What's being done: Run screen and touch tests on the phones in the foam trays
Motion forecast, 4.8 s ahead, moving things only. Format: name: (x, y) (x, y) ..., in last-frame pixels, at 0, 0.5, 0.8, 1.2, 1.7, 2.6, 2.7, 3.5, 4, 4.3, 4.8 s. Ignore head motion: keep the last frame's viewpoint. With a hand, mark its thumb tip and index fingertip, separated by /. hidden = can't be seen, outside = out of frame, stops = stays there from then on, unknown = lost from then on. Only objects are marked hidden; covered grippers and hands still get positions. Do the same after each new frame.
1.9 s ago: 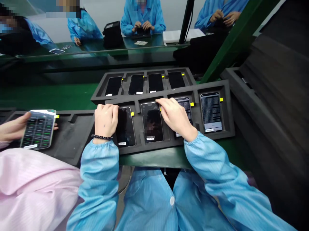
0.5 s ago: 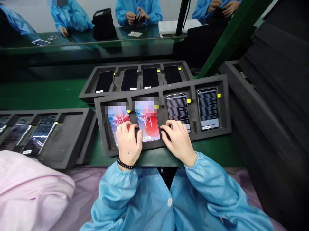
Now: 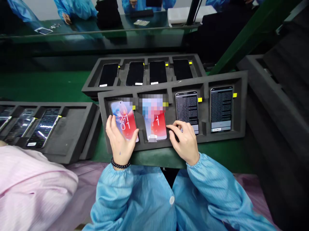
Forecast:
left hand: (137, 129)/(115, 115) (121, 142)/(114, 128) (118, 145)/(121, 131) (117, 141)/(114, 122) (104, 154)/(118, 133) (104, 129)/(103, 109) (105, 130)/(103, 111) unknown
right hand: (172, 130)/(167, 127) (169, 135)/(162, 126) (164, 132)/(157, 127) (161, 129)/(157, 112) (166, 128)/(162, 131) (162, 117)/(158, 107) (163, 118)/(159, 109) (159, 112)/(158, 99) (164, 114)/(162, 101) (164, 114)/(162, 102) (162, 120)/(157, 112)

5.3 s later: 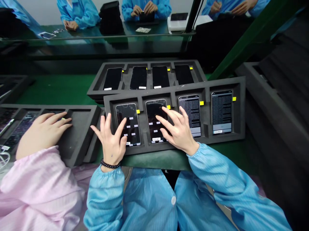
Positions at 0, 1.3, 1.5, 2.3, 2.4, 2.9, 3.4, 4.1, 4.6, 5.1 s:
left hand: (127, 134)/(126, 118) (126, 146)/(126, 127) (122, 150)/(123, 133) (108, 154)/(112, 139) (108, 155)/(112, 140) (141, 153)/(145, 132) (154, 146)/(157, 129) (131, 161)/(134, 138) (114, 152)/(115, 135) (105, 137)/(109, 125)
right hand: (161, 127)/(156, 117) (138, 140)/(132, 132) (138, 143)/(133, 136) (128, 155)/(122, 147) (131, 155)/(126, 148) (169, 135)/(162, 130) (169, 140)/(163, 133) (158, 151)/(153, 144) (166, 144)/(162, 142) (126, 121)/(122, 114)

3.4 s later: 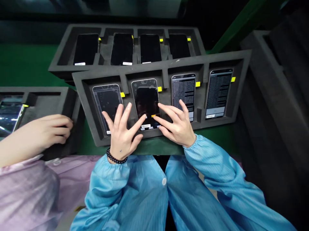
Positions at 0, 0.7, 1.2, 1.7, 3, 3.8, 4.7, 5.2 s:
left hand: (143, 134)/(146, 115) (116, 152)/(119, 126) (95, 142)/(95, 124) (84, 125)/(89, 111) (77, 127)/(91, 112) (76, 127)/(91, 112) (78, 127)/(92, 112) (79, 126)/(92, 113)
right hand: (160, 126)/(154, 119) (148, 138)/(143, 131) (156, 131)/(152, 129) (107, 106)/(101, 97) (106, 145)/(106, 138) (126, 138)/(129, 134) (107, 100)/(104, 92) (114, 99)/(115, 91)

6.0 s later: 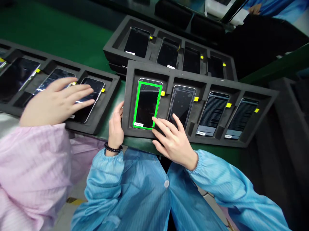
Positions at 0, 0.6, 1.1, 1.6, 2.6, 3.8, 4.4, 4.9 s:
black foam tray with four phones: (199, 107) (199, 110) stops
right hand: (154, 139)/(153, 131) (179, 100)/(177, 89) (191, 102)/(188, 94) (198, 101)/(195, 92) (196, 111)/(192, 105) (186, 108)/(182, 99) (176, 114)/(173, 107) (172, 138)/(168, 135)

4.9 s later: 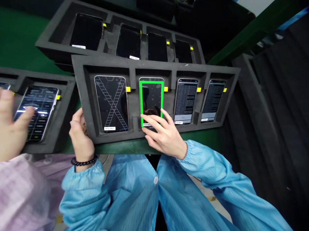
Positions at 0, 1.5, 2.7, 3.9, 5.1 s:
right hand: (146, 135)/(143, 132) (149, 133)/(145, 129) (167, 127)/(165, 129) (167, 99)/(162, 87) (148, 131)/(143, 126)

